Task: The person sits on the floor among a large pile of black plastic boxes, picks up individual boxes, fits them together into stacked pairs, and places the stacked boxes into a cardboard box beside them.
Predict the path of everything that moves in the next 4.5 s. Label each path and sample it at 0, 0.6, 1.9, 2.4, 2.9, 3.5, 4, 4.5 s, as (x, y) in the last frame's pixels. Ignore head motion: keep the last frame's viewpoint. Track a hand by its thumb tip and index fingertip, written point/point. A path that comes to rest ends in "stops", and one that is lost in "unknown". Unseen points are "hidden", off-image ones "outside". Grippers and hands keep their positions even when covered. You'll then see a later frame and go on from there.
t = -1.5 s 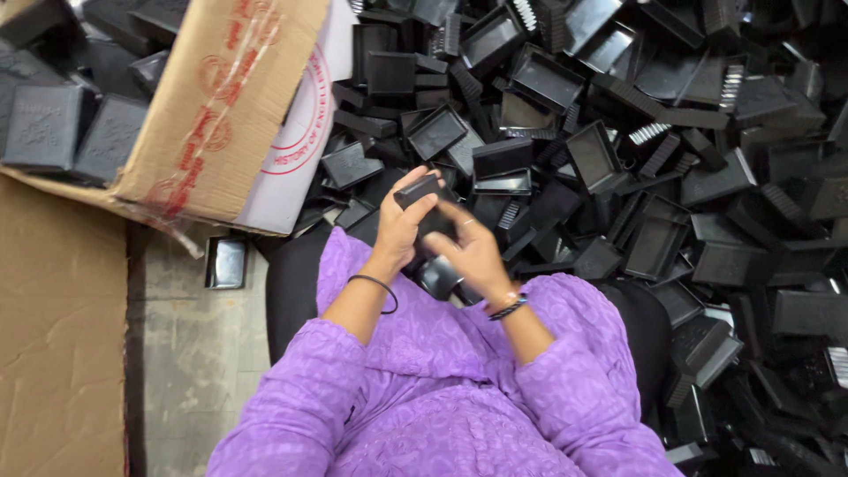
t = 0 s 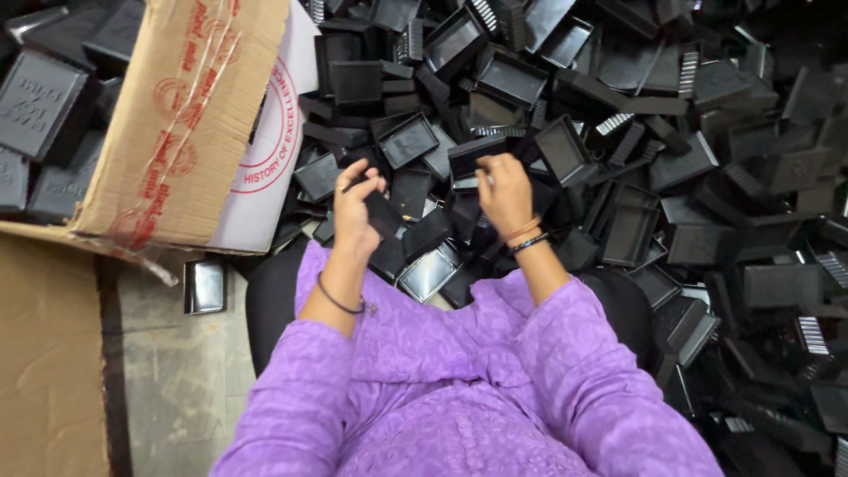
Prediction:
black plastic box base: (379, 212) (430, 221) hidden hidden hidden hidden hidden hidden
black plastic box lid: (562, 150) (445, 212) (105, 31) hidden hidden hidden hidden hidden
black plastic box base: (409, 193) (409, 193) (409, 193) (410, 192) (423, 188) (398, 237) (417, 230) (419, 220)
black plastic box lid: (476, 156) (476, 156) (476, 156) (476, 156) (476, 156) (481, 187) (444, 213) (433, 213)
left hand: (375, 175)/(364, 159) (427, 193)/(435, 193) outside (376, 156)/(343, 142) (441, 191)/(410, 154) (415, 189)/(412, 188) (393, 180)/(425, 184) (427, 201)/(419, 179)
right hand: (477, 171)/(479, 163) (464, 204)/(466, 184) (453, 224)/(463, 201) (417, 193)/(429, 190) (437, 203)/(442, 190) (481, 199)/(489, 188) (434, 232)/(448, 201) (420, 241)/(436, 205)

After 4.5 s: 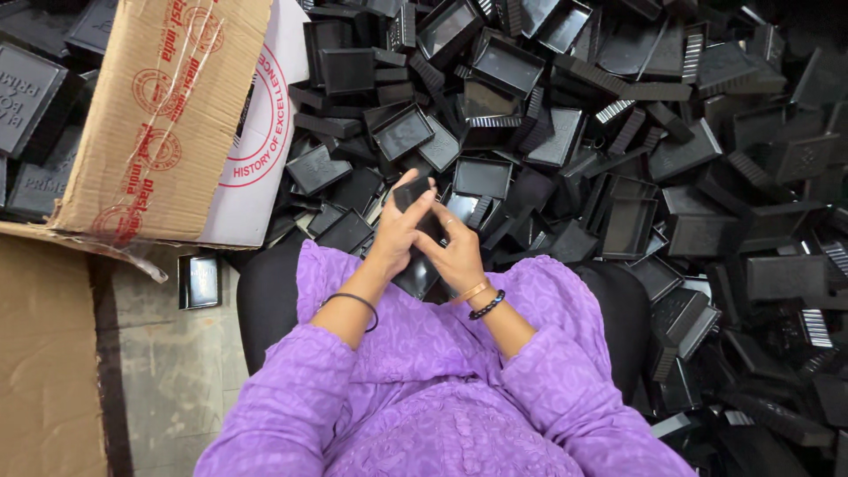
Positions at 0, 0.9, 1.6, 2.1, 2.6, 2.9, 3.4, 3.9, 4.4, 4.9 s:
black plastic box base: (482, 178) (470, 154) (402, 226) (422, 232) (387, 229) (398, 227) hidden hidden hidden hidden
black plastic box lid: hidden hidden (479, 201) (457, 175) (400, 221) (407, 211) outside hidden hidden hidden
black plastic box base: (401, 134) (401, 134) (401, 134) (401, 134) (401, 134) (401, 134) (401, 134) (401, 134) (401, 134) (417, 206)
left hand: (424, 192)/(416, 170) (145, 60)/(61, 27) (396, 182)/(392, 187) (381, 177)/(426, 185) (348, 179)/(393, 183) (392, 176)/(378, 190) outside (349, 164)/(329, 151) (392, 176)/(388, 176) (411, 171)/(415, 166)
right hand: (418, 233)/(434, 196) (463, 181)/(470, 179) (468, 225)/(486, 179) (461, 189)/(485, 170) (402, 268)/(412, 222) (417, 243)/(422, 231) (419, 242)/(419, 228) (400, 220)/(410, 188) (417, 238)/(403, 205) (442, 213)/(448, 204)

